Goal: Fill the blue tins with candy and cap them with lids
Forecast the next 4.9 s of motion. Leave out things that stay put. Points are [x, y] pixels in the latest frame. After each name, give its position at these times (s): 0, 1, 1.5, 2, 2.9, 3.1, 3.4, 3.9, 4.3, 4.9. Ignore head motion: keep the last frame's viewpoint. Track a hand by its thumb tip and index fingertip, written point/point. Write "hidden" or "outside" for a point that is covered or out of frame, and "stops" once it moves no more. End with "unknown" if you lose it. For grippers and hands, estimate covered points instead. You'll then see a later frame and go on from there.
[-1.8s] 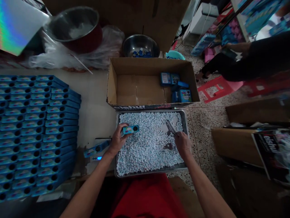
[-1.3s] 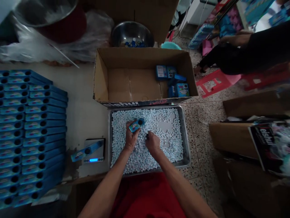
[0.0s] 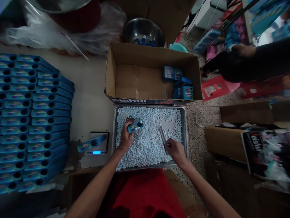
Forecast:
blue candy tin: [135, 127] [142, 123] [142, 126] [131, 131] [133, 136] [136, 137] [135, 138] [132, 141] [126, 153] [77, 208]
narrow metal scoop: [163, 139] [152, 138] [154, 140] [162, 137] [165, 135] stops
left hand: [135, 129]/[133, 124] [140, 127]/[141, 121] [137, 129]/[141, 123] [133, 134]/[130, 128] [132, 141]/[133, 134] [136, 141]/[135, 135] [135, 142]/[134, 135] [131, 145]/[130, 139] [128, 158]/[124, 150] [77, 213]/[74, 202]
right hand: [167, 146]/[166, 146] [163, 147]/[159, 146] [160, 149]/[162, 148] [167, 140]/[167, 141] [157, 126]/[155, 128] [155, 128]/[153, 132] [155, 127]/[154, 132] [148, 141]/[147, 141] [148, 146]/[146, 144] [136, 152]/[135, 148]

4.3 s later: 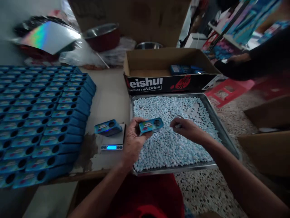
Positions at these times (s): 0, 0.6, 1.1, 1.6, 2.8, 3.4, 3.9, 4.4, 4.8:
blue candy tin: [151, 126] [90, 208] [48, 165] [77, 161] [142, 134] [135, 135] [99, 154] [105, 132] [106, 133]
blue candy tin: [108, 128] [108, 128] [108, 128] [108, 128] [108, 128] [108, 128] [108, 128] [133, 122] [141, 140]
left hand: [154, 132]/[147, 123] outside/[77, 212] [41, 183]/[23, 171] [70, 170]/[63, 161] [145, 142]/[141, 130] [132, 145]/[127, 133] [94, 163]/[91, 150] [104, 138]/[95, 124] [139, 148]/[137, 136]
right hand: [176, 129]/[172, 129] [160, 138]/[158, 136] [142, 129]/[141, 122] [140, 131]/[136, 125] [167, 110]/[167, 118] [146, 120]/[143, 122] [119, 133]/[112, 119] [133, 130]/[134, 120] [153, 151]/[152, 131]

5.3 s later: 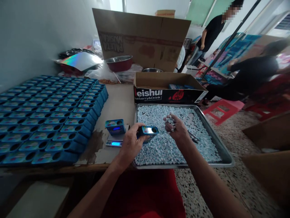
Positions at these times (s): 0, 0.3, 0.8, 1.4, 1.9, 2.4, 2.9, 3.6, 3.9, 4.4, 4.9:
blue candy tin: [115, 127] [115, 127] [115, 127] [115, 127] [115, 127] [115, 127] [115, 127] [115, 127] [116, 126] [123, 109] [122, 109]
blue candy tin: [149, 131] [153, 127] [153, 126] [155, 128] [154, 129] [107, 150] [96, 150] [96, 152] [94, 146] [115, 126] [114, 127]
handful of pale blue candies: [170, 122] [168, 116] [167, 118] hidden hidden hidden hidden hidden hidden hidden hidden
left hand: [148, 135]/[146, 126] [153, 131]/[151, 123] [156, 131]/[153, 122] [153, 130]/[150, 122] [153, 133]/[151, 125] [101, 154]/[99, 144] [91, 152]/[91, 145] [89, 157]/[88, 148] [89, 150]/[86, 142] [110, 126]/[110, 119] [94, 126]/[95, 122]
right hand: [169, 112]/[169, 118] [174, 102]/[171, 110] [179, 104]/[173, 111] [174, 114]/[170, 118] [162, 125]/[161, 123] [154, 138]/[148, 136] [150, 135]/[149, 134] [115, 121]/[115, 121] [115, 128]/[112, 119] [122, 109]/[123, 104] [150, 135]/[148, 134]

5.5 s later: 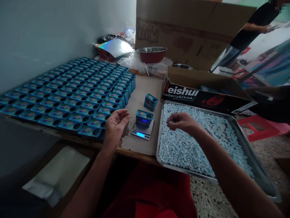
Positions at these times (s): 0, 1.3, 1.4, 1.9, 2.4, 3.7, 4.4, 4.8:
blue candy tin: [144, 119] [183, 123] [178, 119] [146, 121] [145, 122] [151, 119] [150, 116] [145, 118]
left hand: [130, 116]/[127, 112] [178, 121]/[184, 119] [172, 120]/[175, 115] [144, 125]/[138, 113] [130, 120]/[125, 112] [148, 123]/[147, 116] [149, 120]/[145, 113] [142, 123]/[135, 110]
right hand: [167, 126]/[167, 124] [184, 121]/[180, 120] [183, 121]/[180, 121] [180, 123]/[178, 123] [167, 120]/[166, 118] [169, 123]/[167, 122] [171, 126]/[170, 122] [157, 115]/[154, 114]

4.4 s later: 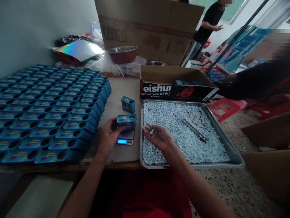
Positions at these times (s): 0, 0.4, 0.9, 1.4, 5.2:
blue candy tin: [126, 121] [122, 125] [122, 125] [122, 125] hidden
left hand: [126, 125]/[122, 119] [120, 130]/[111, 118] [106, 132]/[97, 118] [106, 128]/[97, 115] outside
right hand: [150, 126]/[149, 123] [132, 119]/[129, 119] [155, 119]/[156, 116] [152, 122]/[150, 119] [167, 134]/[165, 129]

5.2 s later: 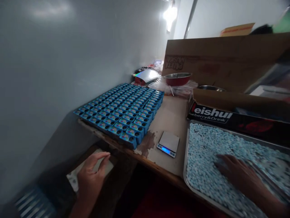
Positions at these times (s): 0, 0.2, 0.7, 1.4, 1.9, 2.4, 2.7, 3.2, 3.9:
left hand: [108, 158]/[109, 156] [138, 162]/[147, 157] [151, 139]/[154, 130] [151, 140]/[155, 131] [153, 140]/[158, 135] [176, 150]/[171, 134] [174, 147]/[172, 134] [174, 143]/[172, 130] [176, 152]/[172, 135]
right hand: [218, 166]/[214, 159] [215, 162]/[214, 155] [174, 160]/[167, 151] [162, 150]/[157, 148] [190, 149]/[188, 143] [204, 153]/[202, 145] [210, 153]/[209, 146] [213, 153]/[210, 148] [217, 155]/[213, 151]

